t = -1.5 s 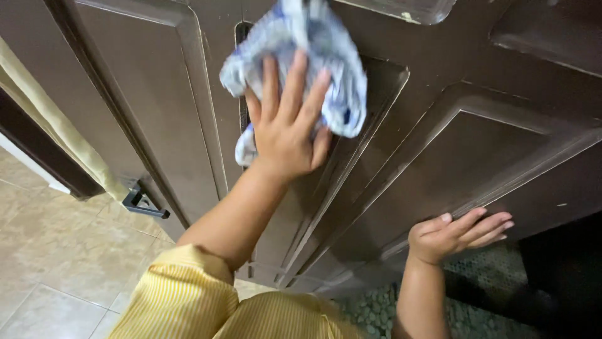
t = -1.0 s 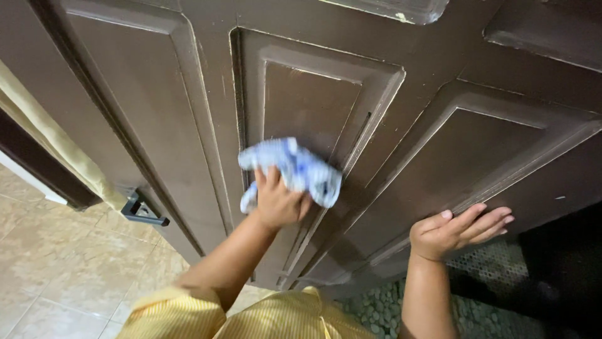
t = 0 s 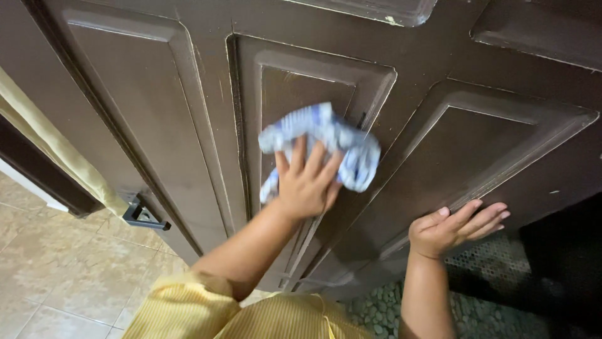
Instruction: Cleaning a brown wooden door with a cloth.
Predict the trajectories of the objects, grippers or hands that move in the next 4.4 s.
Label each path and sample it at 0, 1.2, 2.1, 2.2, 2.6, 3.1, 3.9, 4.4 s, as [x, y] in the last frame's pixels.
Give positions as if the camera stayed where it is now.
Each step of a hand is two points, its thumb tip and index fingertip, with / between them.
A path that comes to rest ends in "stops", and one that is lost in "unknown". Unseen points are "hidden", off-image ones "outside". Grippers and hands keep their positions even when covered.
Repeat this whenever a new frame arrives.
blue and white checked cloth: [318, 146] [292, 87] [314, 179] [308, 194] [282, 96] [362, 145] [344, 211] [597, 138]
left hand: [339, 178]/[340, 150] [321, 128]/[318, 91] [326, 195]/[329, 183] [321, 205]/[325, 194] [309, 137]/[307, 98] [378, 180]/[384, 163] [342, 223]/[347, 202] [339, 196]/[337, 166]
right hand: [448, 209]/[481, 198] [448, 211]/[481, 201] [438, 211]/[468, 201] [439, 211]/[468, 201] [439, 213]/[468, 203] [439, 210]/[466, 201] [378, 261]/[397, 226] [485, 159]/[572, 137]

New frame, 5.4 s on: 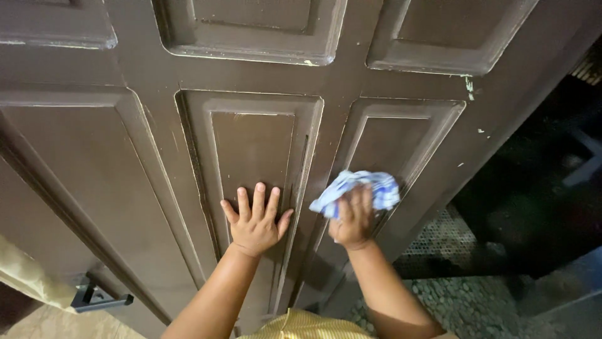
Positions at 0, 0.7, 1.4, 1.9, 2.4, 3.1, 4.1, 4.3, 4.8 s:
blue and white checked cloth: [357, 193] [392, 179] [419, 154] [373, 197] [330, 220] [361, 221] [493, 118] [419, 172] [458, 161]
left hand: [290, 209]/[275, 187] [289, 209]/[274, 187] [290, 207]/[277, 184] [289, 206]/[275, 183] [286, 205]/[272, 183] [288, 205]/[273, 182] [277, 209]/[256, 185] [279, 211]/[256, 187] [276, 212]/[250, 188]
right hand: [335, 201]/[341, 183] [364, 190]/[385, 173] [384, 160]/[418, 144] [347, 204]/[359, 185] [317, 231]/[323, 214] [341, 221]/[338, 220] [446, 130]/[491, 109] [392, 186]/[402, 165] [415, 172]/[452, 147]

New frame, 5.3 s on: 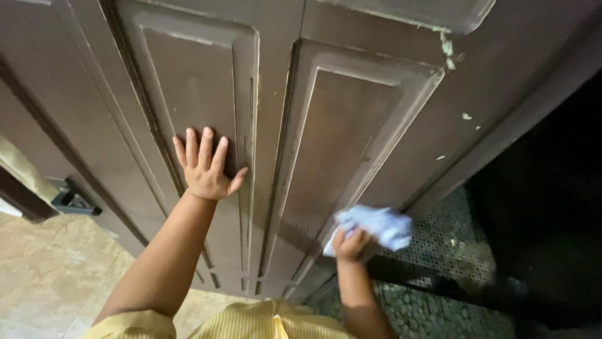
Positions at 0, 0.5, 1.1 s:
blue and white checked cloth: [372, 228] [338, 239] [288, 238]
left hand: [245, 168]/[225, 138] [243, 168]/[223, 139] [246, 182]/[230, 155]
right hand: [334, 229]/[349, 213] [321, 239]/[323, 231] [278, 241]/[279, 227]

